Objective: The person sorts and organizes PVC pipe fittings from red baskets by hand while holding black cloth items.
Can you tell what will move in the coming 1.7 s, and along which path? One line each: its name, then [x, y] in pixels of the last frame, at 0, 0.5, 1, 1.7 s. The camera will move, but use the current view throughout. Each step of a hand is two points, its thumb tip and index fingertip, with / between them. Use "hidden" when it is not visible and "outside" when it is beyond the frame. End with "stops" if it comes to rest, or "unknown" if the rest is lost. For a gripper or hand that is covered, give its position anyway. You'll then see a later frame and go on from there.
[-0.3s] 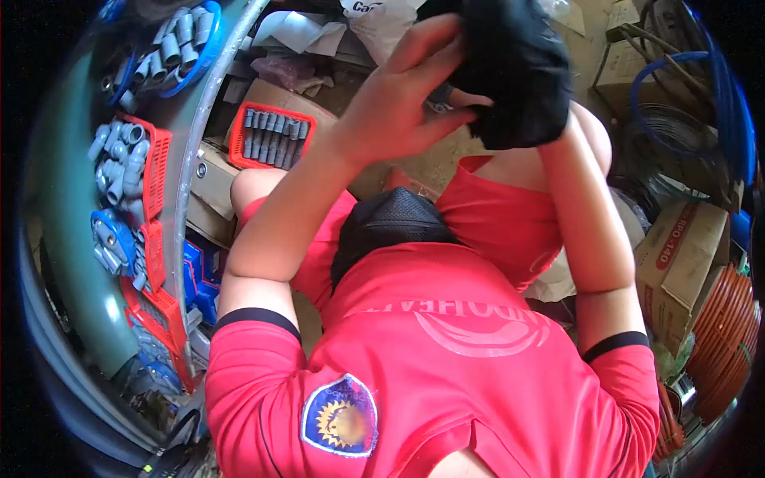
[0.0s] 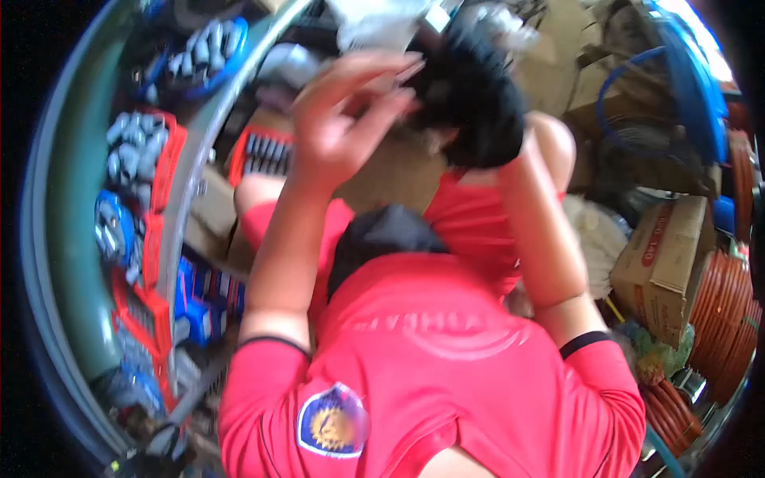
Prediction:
black cloth: [470, 98] [322, 103] [207, 119] [182, 112]
gray PVC pipe fitting: hidden hidden [175, 163] [142, 153]
left hand: [399, 97]/[404, 66] [232, 179]/[208, 157] [180, 171]/[174, 164] [141, 157]/[125, 159]
right hand: [444, 95]/[432, 71] [293, 103]/[284, 95] [197, 119]/[195, 107] [170, 126]/[160, 106]

